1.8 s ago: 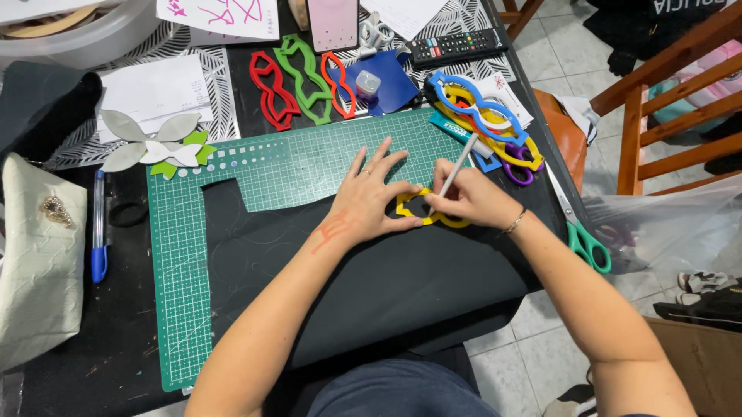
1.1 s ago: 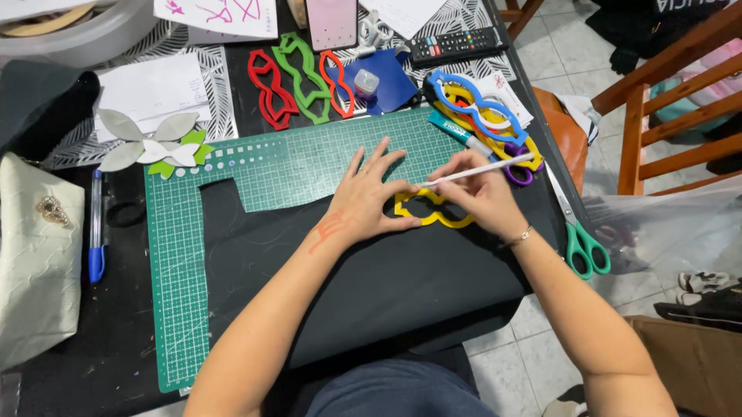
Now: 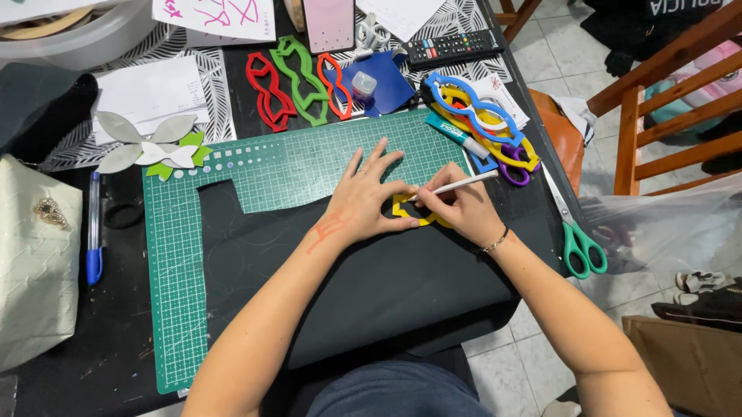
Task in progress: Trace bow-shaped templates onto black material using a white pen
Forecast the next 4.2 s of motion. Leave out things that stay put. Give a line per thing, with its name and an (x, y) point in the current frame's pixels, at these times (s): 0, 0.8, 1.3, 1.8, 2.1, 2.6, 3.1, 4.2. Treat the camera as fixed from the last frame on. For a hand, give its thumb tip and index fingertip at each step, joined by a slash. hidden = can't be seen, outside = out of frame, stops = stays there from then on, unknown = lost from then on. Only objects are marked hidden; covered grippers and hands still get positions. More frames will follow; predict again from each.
white pen: (453, 185) (474, 195) (481, 193) (486, 192) (480, 193) (481, 191) (487, 219) (499, 184)
left hand: (419, 226)/(412, 192) (419, 226)/(412, 189) (420, 226)/(413, 191) (419, 226)/(413, 191) (420, 225)/(412, 190) (419, 225)/(413, 191) (420, 225)/(415, 190) (449, 228)/(449, 196)
right hand: (417, 193)/(430, 194) (441, 193)/(457, 202) (440, 195)/(455, 201) (449, 194)/(463, 201) (445, 195)/(458, 202) (447, 194)/(461, 201) (455, 224)/(459, 195) (462, 193)/(477, 184)

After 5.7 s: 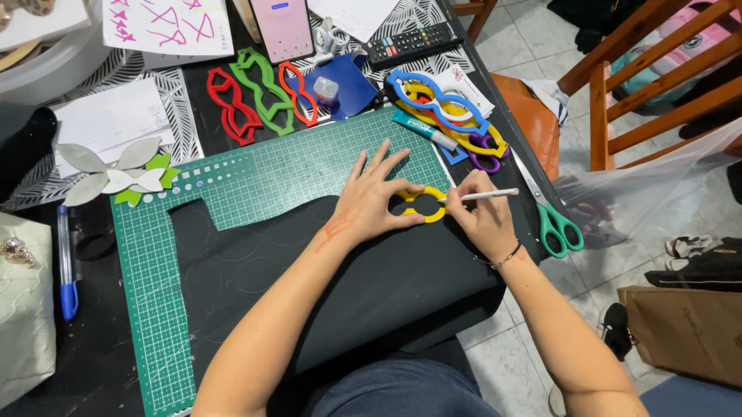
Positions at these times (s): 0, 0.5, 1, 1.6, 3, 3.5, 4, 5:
white pen: (479, 196) (482, 195) (484, 192) (484, 191) (464, 174) (449, 184) (455, 179) (494, 205)
yellow bow template: (408, 205) (408, 205) (408, 205) (408, 205) (408, 205) (408, 205) (408, 205) (426, 178)
left hand: (425, 223)/(421, 190) (425, 223)/(421, 190) (425, 223)/(421, 191) (425, 222)/(421, 190) (425, 221)/(419, 190) (425, 222)/(421, 190) (423, 222)/(420, 190) (317, 299)/(315, 281)
right hand: (448, 190)/(462, 198) (454, 190)/(467, 198) (458, 187)/(472, 196) (458, 187)/(471, 196) (435, 186)/(451, 189) (425, 190)/(439, 192) (425, 193)/(440, 193) (465, 192)/(469, 173)

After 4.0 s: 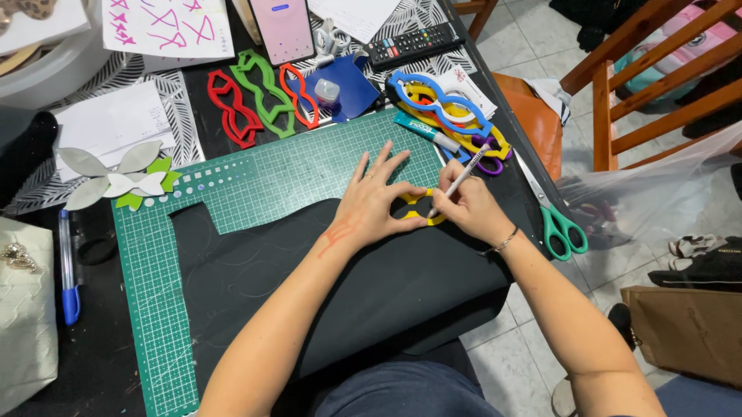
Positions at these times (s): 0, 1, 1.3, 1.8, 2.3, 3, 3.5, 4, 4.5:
white pen: (458, 181) (498, 207) (533, 196) (488, 243) (500, 197) (493, 223) stops
yellow bow template: (413, 207) (428, 180) (477, 144) (412, 248) stops
left hand: (426, 224)/(422, 192) (320, 303)/(317, 285) (309, 328)/(307, 302) (309, 324)/(307, 298) stops
right hand: (428, 195)/(443, 195) (468, 195)/(472, 175) (516, 174)/(511, 160) (457, 250)/(450, 224) (464, 204)/(473, 202) (456, 208)/(468, 217) (459, 205)/(468, 213) stops

